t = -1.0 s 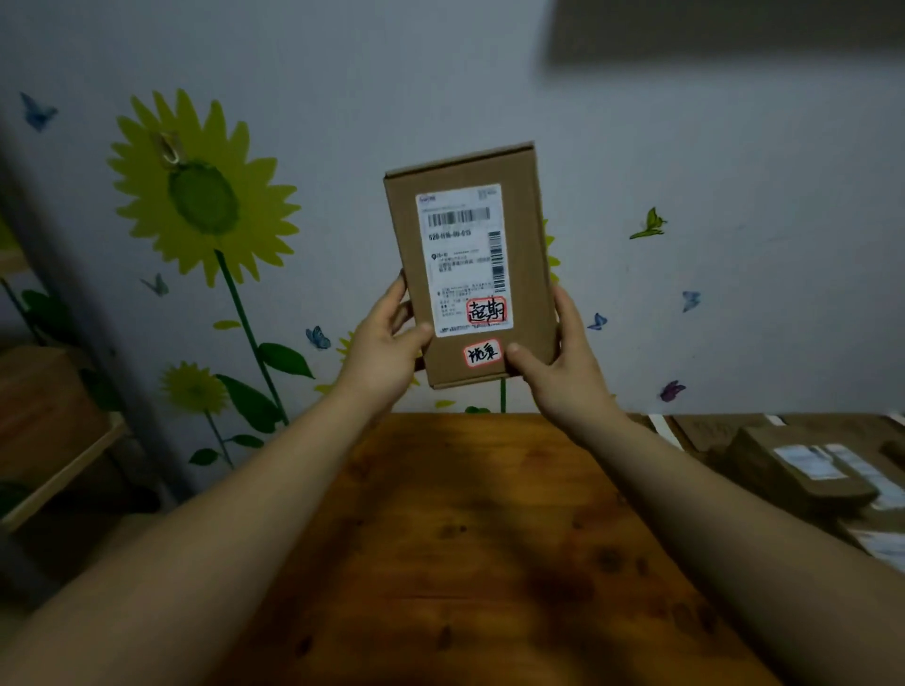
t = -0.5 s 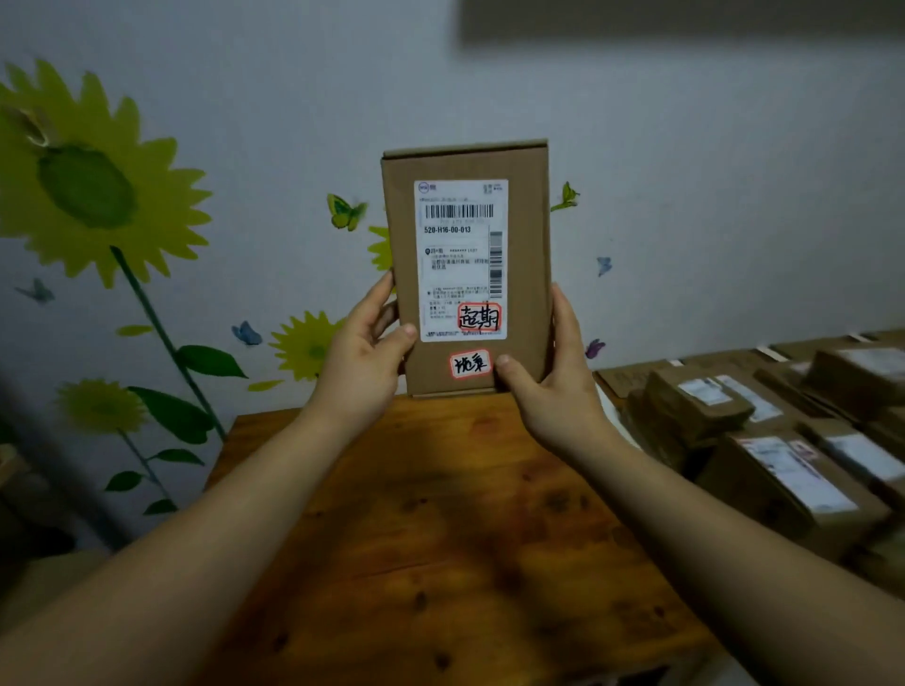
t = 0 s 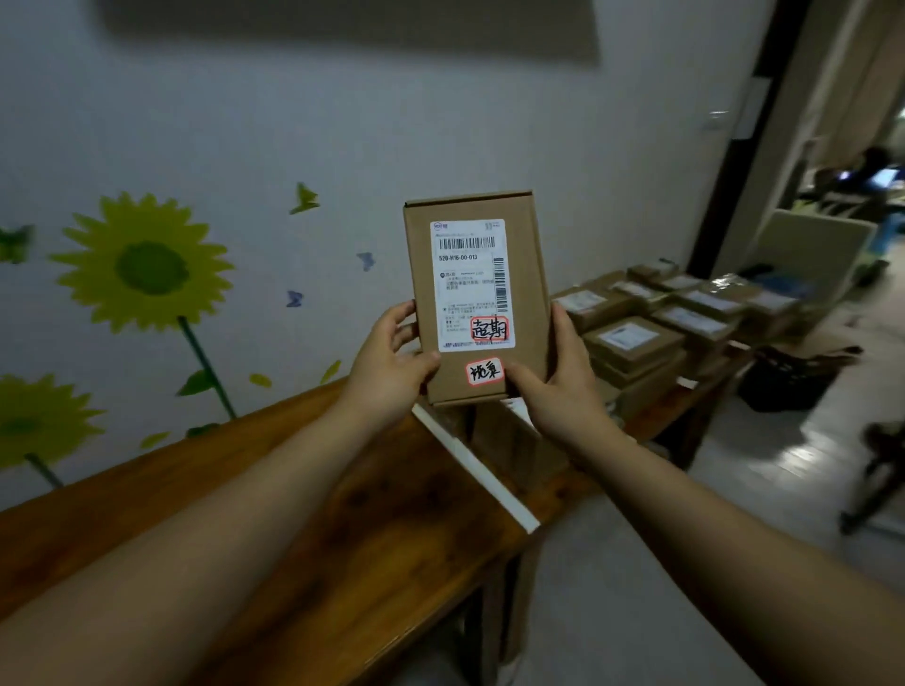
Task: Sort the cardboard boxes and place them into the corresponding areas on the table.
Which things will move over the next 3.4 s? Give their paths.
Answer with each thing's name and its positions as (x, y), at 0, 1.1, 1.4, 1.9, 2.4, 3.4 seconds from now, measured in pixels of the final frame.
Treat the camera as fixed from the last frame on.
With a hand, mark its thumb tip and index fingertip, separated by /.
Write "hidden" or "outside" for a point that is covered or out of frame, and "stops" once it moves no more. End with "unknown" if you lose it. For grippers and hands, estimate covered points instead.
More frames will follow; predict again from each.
flat cardboard box with white shipping label and two red-bordered stickers: (478, 298) (741, 251) (727, 240) (717, 244) (704, 268) (721, 308)
left hand: (439, 346)/(415, 296) (719, 274)/(694, 250) (712, 257)/(688, 237) (716, 259)/(691, 243) (723, 292)/(692, 275) (742, 331)/(711, 320)
right hand: (499, 356)/(549, 293) (769, 270)/(787, 238) (754, 256)/(761, 232) (741, 272)/(727, 243) (727, 293)/(709, 269) (753, 322)/(728, 310)

